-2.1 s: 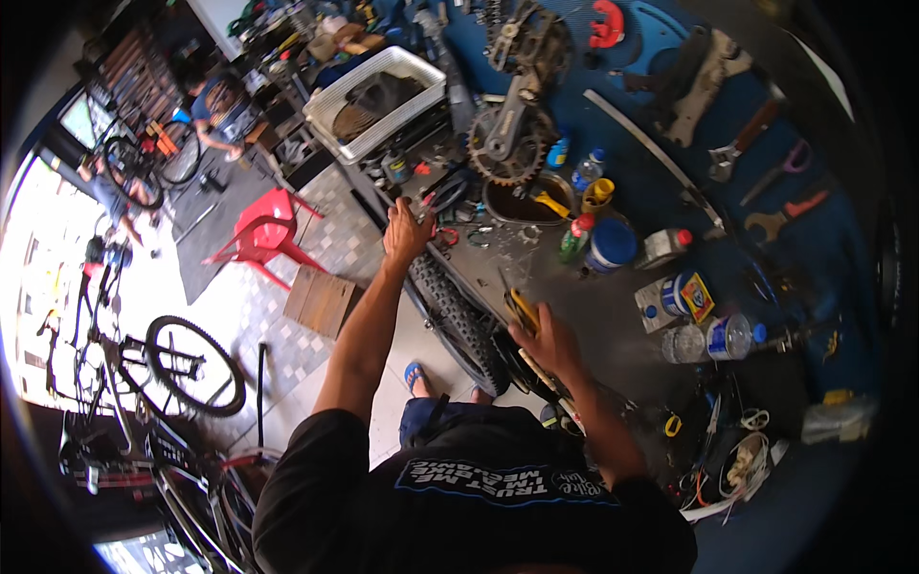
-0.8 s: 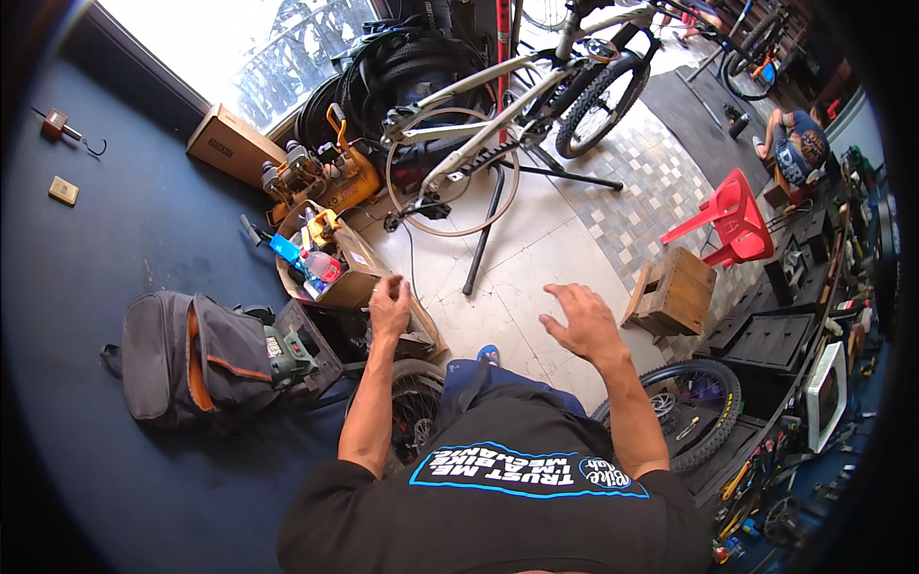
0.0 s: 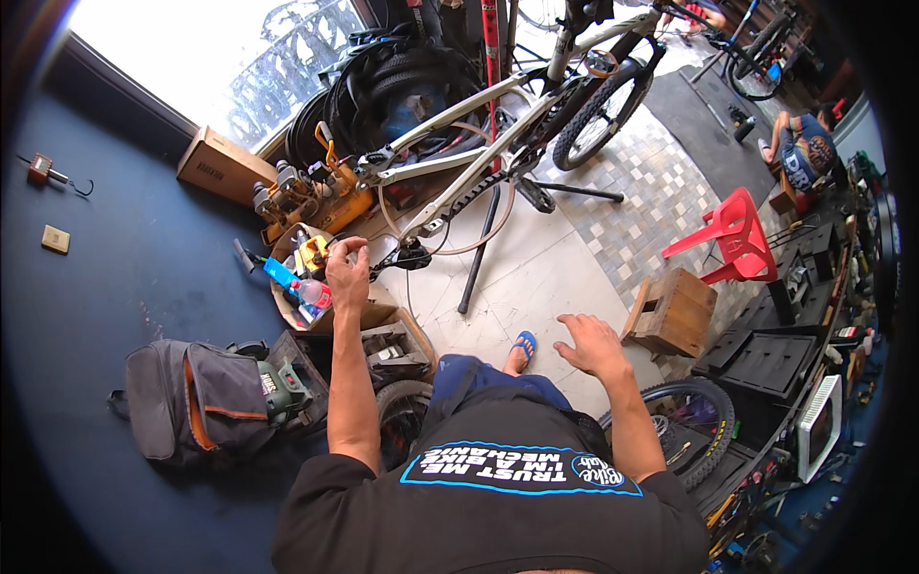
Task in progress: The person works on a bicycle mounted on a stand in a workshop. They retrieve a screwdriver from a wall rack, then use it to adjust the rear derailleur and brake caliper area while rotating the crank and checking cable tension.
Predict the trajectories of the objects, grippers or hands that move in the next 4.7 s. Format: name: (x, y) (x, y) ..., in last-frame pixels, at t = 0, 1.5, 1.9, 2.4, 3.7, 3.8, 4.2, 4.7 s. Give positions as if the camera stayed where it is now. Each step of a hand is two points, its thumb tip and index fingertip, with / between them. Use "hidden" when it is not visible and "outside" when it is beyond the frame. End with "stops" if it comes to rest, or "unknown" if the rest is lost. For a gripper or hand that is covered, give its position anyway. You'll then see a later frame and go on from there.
black rear derailleur: (408, 255) (423, 268) (440, 269) (449, 274) (416, 242) hidden hidden hidden
left hand: (363, 250)/(361, 242) (389, 277)/(385, 283) (414, 284)/(416, 285) (449, 264)/(452, 267) (464, 339)/(442, 350) (490, 360)/(466, 362) (551, 438)/(562, 420) (607, 422)/(605, 412)
right hand: (558, 346)/(563, 321) (441, 274)/(448, 258) (448, 274)/(454, 258) (446, 276)/(451, 265) (568, 426)/(572, 424) (583, 449)/(587, 442) (598, 507)/(604, 502) (695, 509)/(699, 508)

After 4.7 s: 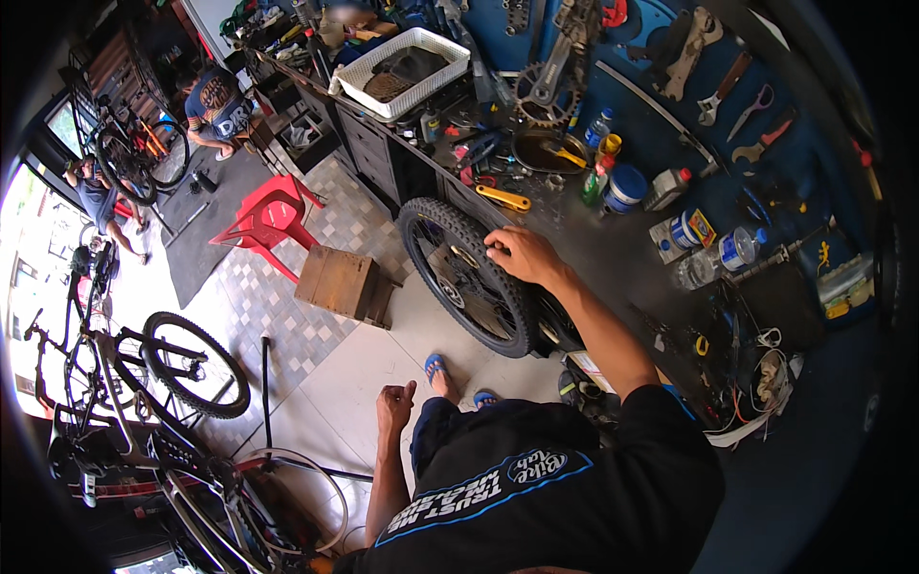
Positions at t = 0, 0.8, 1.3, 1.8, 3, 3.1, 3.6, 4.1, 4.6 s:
long metal hex key: hidden hidden hidden hidden (672, 187) (678, 192) (728, 236) (783, 217) hidden
left hand: (415, 390)/(408, 392) (463, 281)/(463, 268) (502, 260)/(500, 247) (477, 207)/(479, 187) (591, 220)/(593, 203) (641, 234)/(644, 222) (661, 238)/(666, 209) (594, 242)/(593, 208) (587, 250)/(585, 228)
right hand: (490, 253)/(491, 244) (648, 199)/(655, 189) (768, 187)/(780, 188) (770, 171)/(775, 165) (679, 166)/(679, 153) (683, 176)/(685, 161) (717, 209)/(713, 206) (780, 198)/(781, 196) (777, 186)/(781, 188)

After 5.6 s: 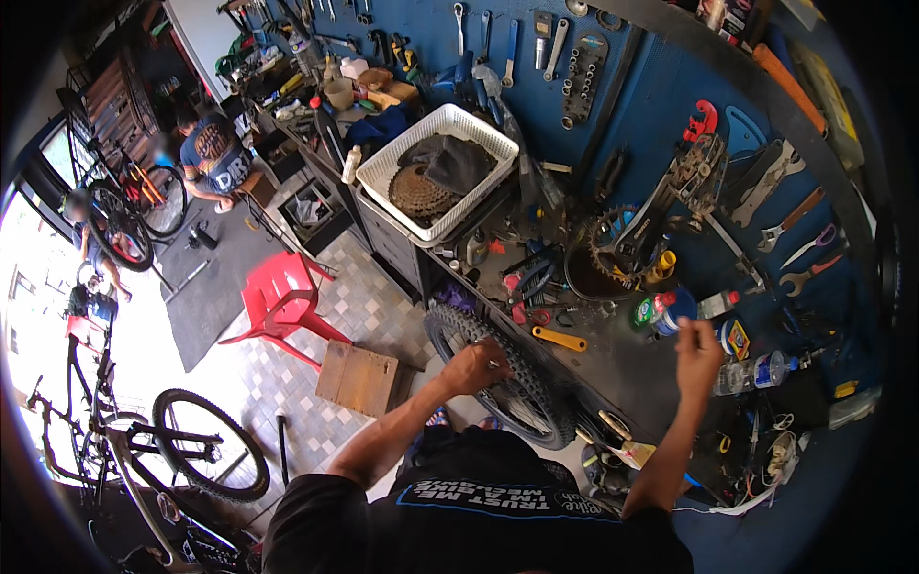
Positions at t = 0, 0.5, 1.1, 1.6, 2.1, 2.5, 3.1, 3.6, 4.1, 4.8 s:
left hand: (511, 374)/(504, 370) (490, 325)/(485, 328) (366, 296)/(368, 296) (356, 316)/(358, 313) (361, 293)/(364, 289) (364, 289)/(367, 284) (359, 285)/(361, 280) (359, 286)/(361, 280) (361, 286)/(362, 282) (380, 165)/(376, 157)
right hand: (684, 322)/(685, 331) (553, 281)/(555, 261) (511, 123)/(523, 116) (519, 114)/(536, 110) (508, 122)/(523, 110) (502, 130)/(514, 119) (513, 110)/(526, 101) (513, 109)/(527, 101) (503, 120)/(516, 110) (487, 189)/(502, 191)

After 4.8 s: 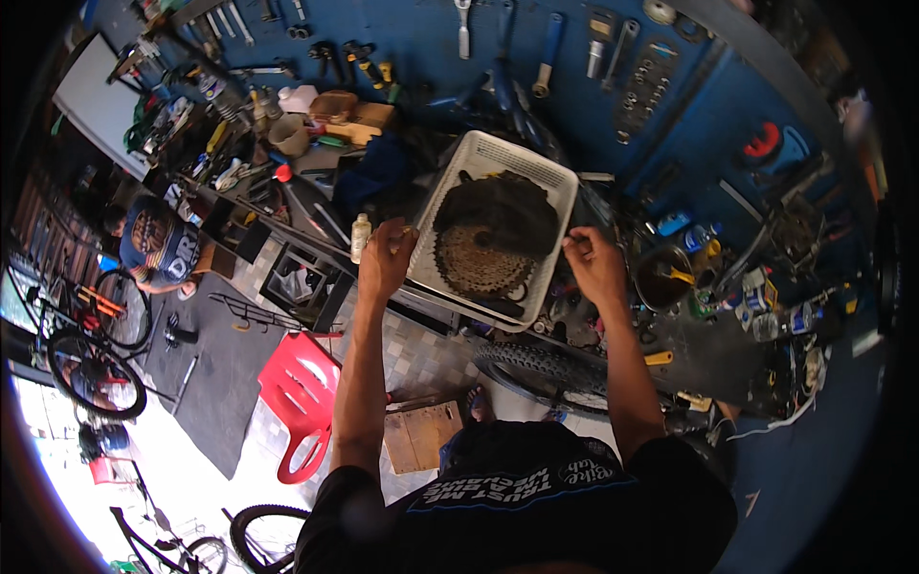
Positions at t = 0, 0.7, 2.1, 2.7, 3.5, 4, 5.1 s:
blue T-handle hex wrench: hidden hidden hidden hidden (729, 374) (802, 381) (827, 290)
dark rag: (503, 211) (506, 201) (491, 162) (476, 167) (515, 207) stops
rusty cassette sprocket: (481, 260) (481, 260) (460, 222) (453, 223) (471, 248) (505, 271) (505, 271)
left hand: (415, 236)/(401, 223) (515, 253)/(514, 205) (474, 188)/(476, 165) (460, 187)/(465, 169) (507, 268)/(504, 238) (590, 329)/(581, 320) (623, 384)/(613, 375)
right hand: (565, 240)/(575, 234) (603, 279)/(616, 266) (467, 274)/(470, 271) (475, 247)/(473, 236) (770, 339)/(775, 325) (820, 385)/(830, 378) (823, 290)/(823, 285)

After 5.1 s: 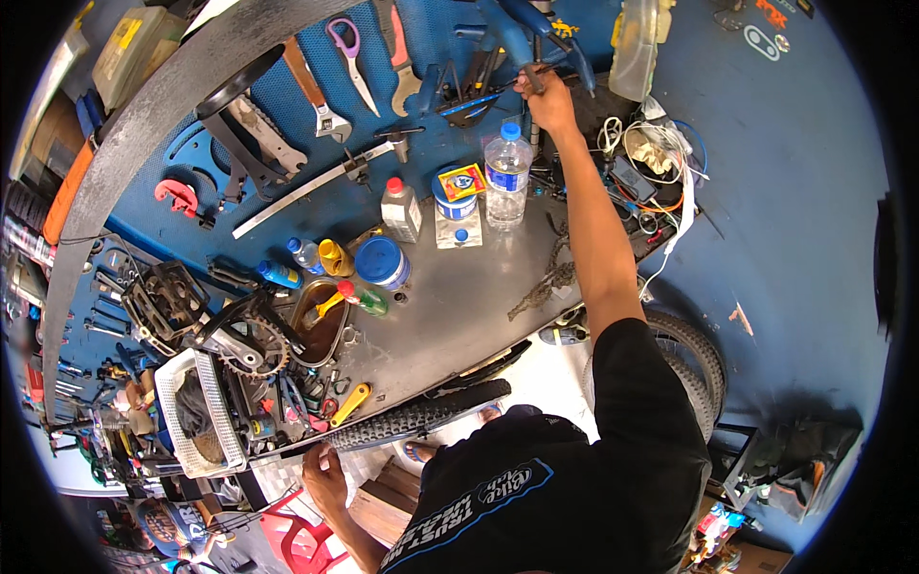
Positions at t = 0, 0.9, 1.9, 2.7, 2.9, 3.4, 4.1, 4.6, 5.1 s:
yellow folding hex key set: (350, 403) (350, 403) (367, 383) (414, 570) outside outside outside outside outside
blue T-handle hex wrench: (534, 75) hidden hidden (408, 509) outside outside outside outside outside
left hand: (330, 449)/(324, 445) (349, 439)/(341, 433) (366, 398)/(355, 385) outside/(401, 565) outside outside outside outside outside
right hand: (527, 83)/(522, 77) (567, 135)/(580, 135) (607, 188)/(617, 185) (431, 518)/(436, 515) outside outside outside outside outside

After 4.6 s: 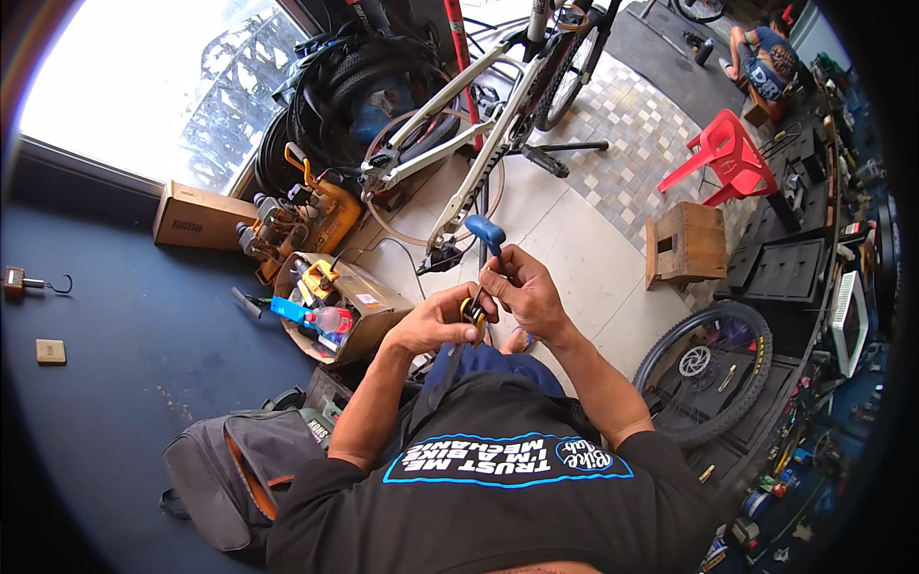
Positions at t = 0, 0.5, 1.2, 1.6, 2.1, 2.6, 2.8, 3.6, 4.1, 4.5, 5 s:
yellow folding hex key set: (472, 314) (473, 295) (472, 292) hidden hidden hidden hidden hidden (420, 236) (423, 218) (423, 219)
blue T-handle hex wrench: (485, 234) (518, 217) (470, 246) (484, 227) (453, 217) (522, 259) (520, 262) (527, 280) (501, 261) (490, 251) (489, 250)
left hand: (476, 328)/(491, 312) (462, 307)/(494, 276) (481, 299)/(474, 316) (459, 273)/(455, 276) (389, 222)/(394, 235) (444, 232)/(449, 235) (452, 233)/(458, 237) (459, 234)/(462, 239) (451, 217)/(446, 222) (447, 216)/(435, 224) (446, 218)/(433, 224)
right hand: (485, 274)/(491, 275) (502, 254)/(504, 256) (489, 278)/(478, 276) (482, 257)/(476, 261) (447, 240)/(447, 237) (515, 269)/(522, 267) (517, 272)/(519, 273) (531, 279)/(532, 276) (498, 261)/(507, 256) (484, 247)/(490, 246) (479, 253)/(494, 246)

